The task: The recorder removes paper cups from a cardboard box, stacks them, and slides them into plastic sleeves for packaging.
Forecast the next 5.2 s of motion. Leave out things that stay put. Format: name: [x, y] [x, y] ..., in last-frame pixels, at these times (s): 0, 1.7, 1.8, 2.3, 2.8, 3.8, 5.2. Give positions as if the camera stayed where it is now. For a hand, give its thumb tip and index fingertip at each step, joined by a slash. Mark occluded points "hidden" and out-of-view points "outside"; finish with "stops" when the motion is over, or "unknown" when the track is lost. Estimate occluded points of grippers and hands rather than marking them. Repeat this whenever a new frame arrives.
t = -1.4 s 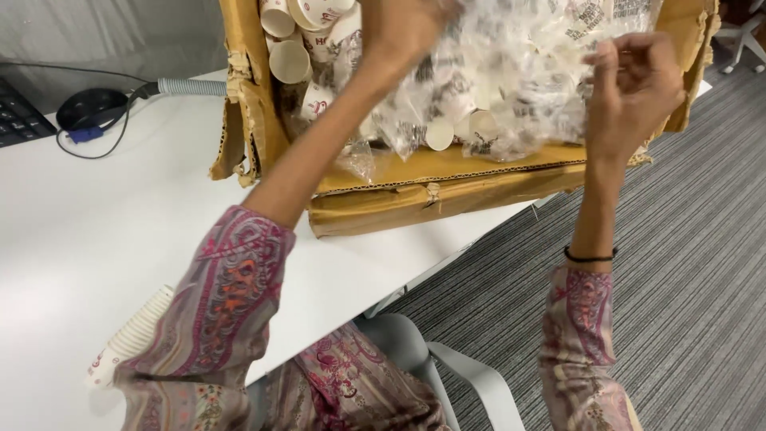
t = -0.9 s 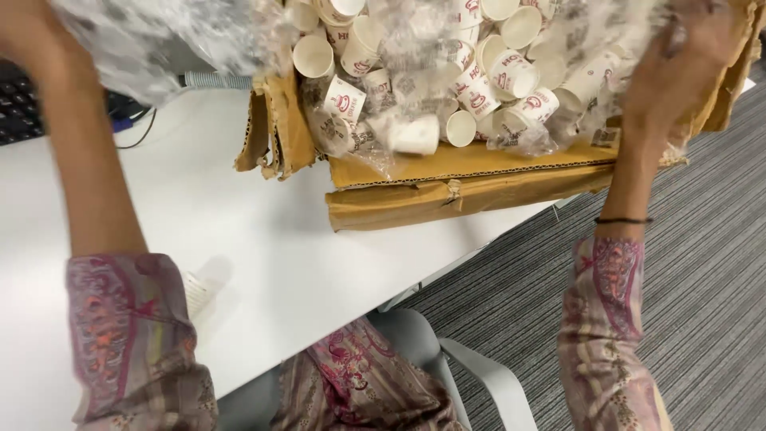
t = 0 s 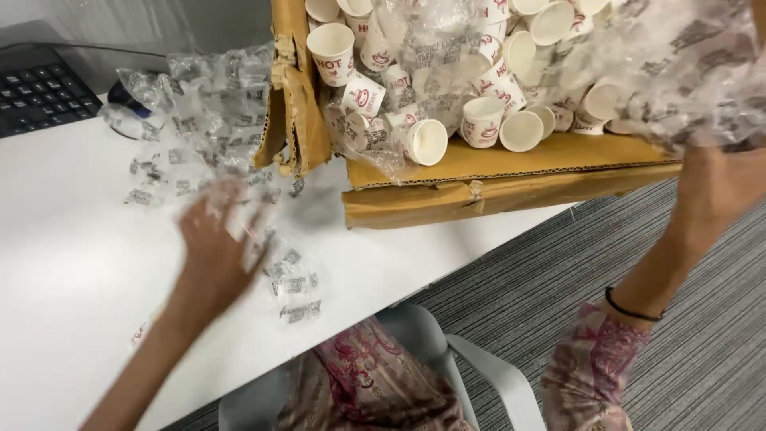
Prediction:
bunch of clear plastic sleeves: [688, 78] [623, 283] [569, 308] [230, 168] [216, 146] [205, 129] [201, 168]
tall stack of paper cups: [146, 333] [146, 333] [146, 333] [146, 333] [146, 333] [145, 359] [312, 384]
short stack of paper cups: [421, 140] [421, 140] [421, 140] [421, 140] [421, 140] [421, 140] [427, 233]
left hand: [267, 234]/[267, 187] [76, 9]/outside [162, 52]/[121, 8] [101, 253]/[105, 248] [252, 289]/[194, 246] [251, 284]/[241, 261] [360, 401]/[339, 342]
right hand: [685, 122]/[694, 123] [545, 282]/[506, 269] [508, 298]/[470, 290] [258, 220]/[245, 186] [277, 268]/[262, 242] [245, 240]/[215, 199] [410, 236]/[403, 230]

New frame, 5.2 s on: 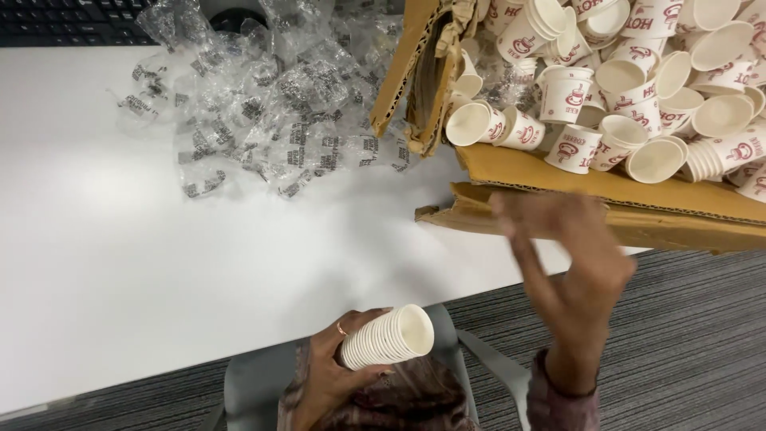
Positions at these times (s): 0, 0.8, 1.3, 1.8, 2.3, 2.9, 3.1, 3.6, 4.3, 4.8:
tall stack of paper cups: [385, 338] [368, 354] [392, 378] [359, 347] [368, 333] [402, 333] [417, 324] [426, 320] [423, 324] [433, 319]
short stack of paper cups: [545, 215] [422, 349] hidden hidden hidden hidden hidden hidden hidden hidden
clear printed plastic sleeve: hidden hidden hidden hidden hidden hidden hidden [286, 213] [329, 236] [335, 237]
left hand: [393, 370]/[382, 308] [386, 380]/[374, 318] [392, 405]/[388, 343] [372, 363]/[366, 315] [334, 320]/[356, 304] [322, 233]/[330, 221] [289, 218]/[301, 203] [291, 250]/[288, 233] [328, 306]/[346, 262] [313, 299]/[337, 262]
right hand: [501, 219]/[496, 210] [441, 340]/[433, 337] [605, 201]/[596, 195] [609, 226]/[620, 216] [431, 313]/[421, 309] [453, 335]/[404, 294] [472, 330]/[420, 284] [467, 329]/[425, 283] [473, 349]/[429, 289] [482, 350]/[440, 287]

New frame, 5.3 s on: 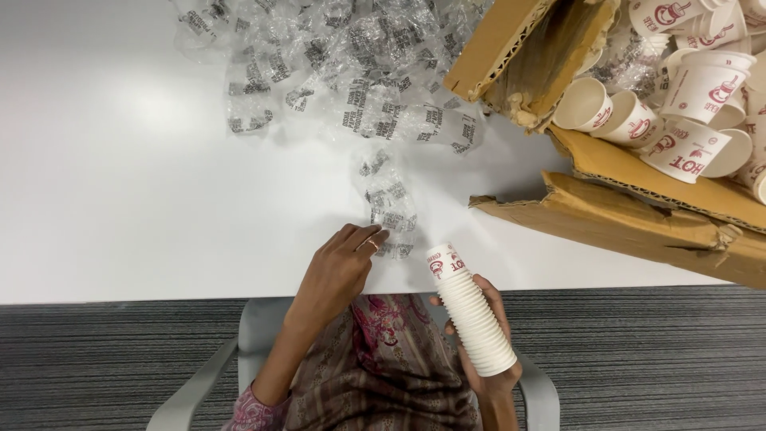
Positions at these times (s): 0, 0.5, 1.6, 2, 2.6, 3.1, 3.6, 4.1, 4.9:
tall stack of paper cups: [472, 311] [471, 315] [417, 322] [411, 313] [415, 295] [413, 263] [420, 257] [397, 242] [406, 260]
clear printed plastic sleeve: [385, 204] [357, 222] [359, 230] [372, 219] [407, 227] [408, 253] [419, 264] [397, 246] [405, 258]
left hand: [364, 254]/[379, 231] [384, 248]/[383, 239] [393, 278]/[390, 268] [391, 284]/[390, 274] [393, 292]/[393, 280] [422, 339]/[436, 336] [396, 323]/[405, 293] [386, 284]/[392, 261] [400, 332]/[372, 263]
right hand: [513, 357]/[474, 277] [514, 363]/[475, 282] [400, 356]/[415, 287] [399, 362]/[432, 276] [421, 321]/[440, 290] [440, 292]/[470, 284] [431, 289]/[446, 278] [421, 328]/[416, 305] [412, 306]/[422, 300]

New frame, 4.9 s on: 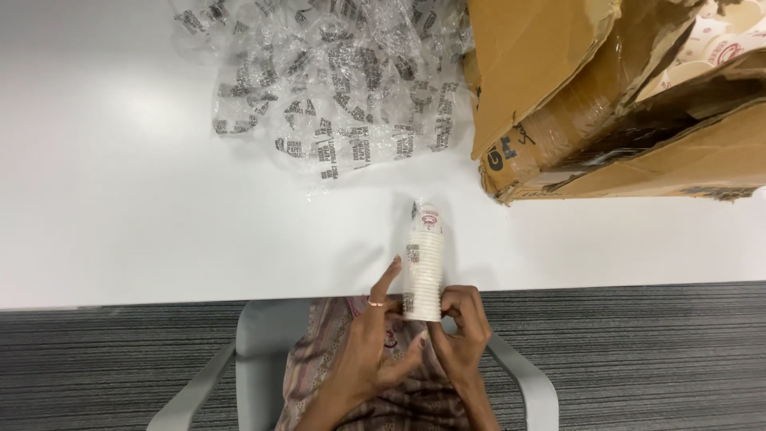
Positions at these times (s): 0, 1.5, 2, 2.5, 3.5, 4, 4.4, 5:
cardboard box of cups: [628, 96] [733, 80] outside outside outside outside stops
tall stack of paper cups: [425, 263] [138, 174] stops
clear printed plastic sleeve: [424, 261] [136, 173] stops
small stack of paper cups: hidden hidden hidden hidden hidden [756, 118] outside [348, 274]
right hand: [425, 308]/[435, 302] outside outside [733, 199]/outside outside [741, 121]/outside [717, 132]/outside [650, 126]/[660, 107]

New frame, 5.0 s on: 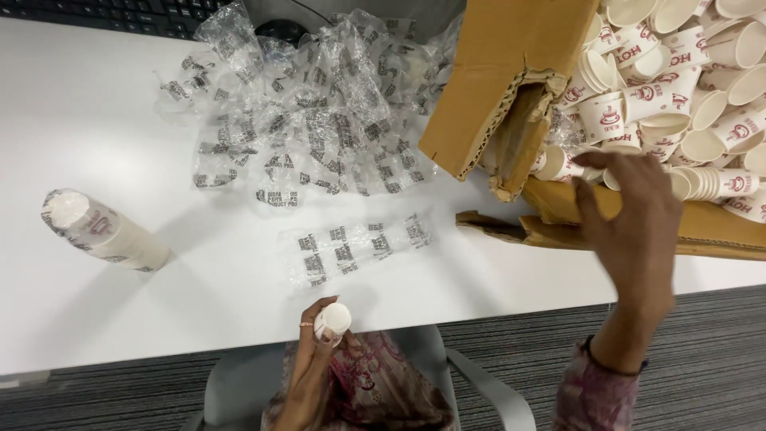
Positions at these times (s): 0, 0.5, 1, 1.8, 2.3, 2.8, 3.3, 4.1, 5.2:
small stack of paper cups: [333, 321] [383, 356] [370, 347] [381, 355] [365, 353] [372, 354] [369, 356] [393, 371] [370, 363]
white paper cup with red print: [560, 164] [560, 164] [403, 344] hidden hidden hidden hidden hidden hidden
white paper cup with red print: hidden hidden hidden [612, 142] [384, 349] hidden hidden hidden hidden
white paper cup with red print: [602, 117] [602, 117] [602, 117] [602, 117] [602, 117] [598, 111] [612, 238] [399, 368] hidden
white paper cup with red print: hidden [676, 189] [676, 189] [676, 189] [676, 189] [676, 189] [676, 189] [678, 183] [403, 350]
left hand: [333, 328]/[337, 301] [384, 355]/[387, 339] [379, 347]/[376, 314] [387, 357]/[376, 327] [371, 356]/[362, 316] [372, 355]/[364, 329] [373, 359]/[361, 331] [395, 373]/[377, 341] [387, 376]/[355, 332]
right hand: [577, 181]/[583, 167] [547, 180]/[569, 147] [411, 364]/[405, 327] [587, 151]/[610, 151] [413, 359]/[380, 330] [581, 103]/[600, 80] [610, 251]/[668, 227] [689, 179]/[703, 171] [413, 349]/[402, 325]

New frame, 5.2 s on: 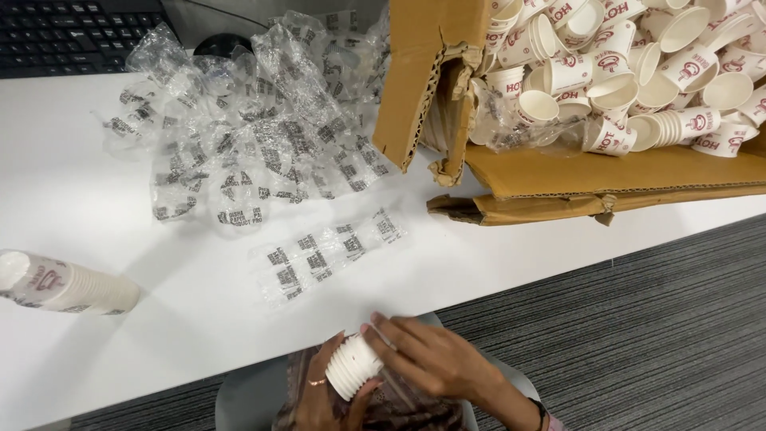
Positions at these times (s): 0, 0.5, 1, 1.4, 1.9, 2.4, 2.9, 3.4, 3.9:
small stack of paper cups: [353, 366] [354, 364] [360, 348] [476, 327] [397, 298] [162, 390] [200, 369] [302, 361] [376, 349]
white paper cup with red print: hidden hidden hidden [453, 293] [268, 275] [268, 275] [235, 285] [323, 349] [390, 338]
left hand: [372, 377]/[333, 338] [362, 373]/[336, 338] [361, 354]/[342, 325] [466, 337]/[471, 304] [390, 304]/[392, 281] [167, 396]/[135, 391] [209, 370]/[184, 362] [306, 372]/[302, 340] [384, 364]/[376, 325]
right hand: [387, 347]/[370, 325] [532, 74]/[552, 56] outside [536, 58]/outside [689, 30]/[680, 17] [202, 315]/[176, 276] [240, 301]/[236, 269] [340, 342]/[313, 315] [483, 164]/[516, 113]

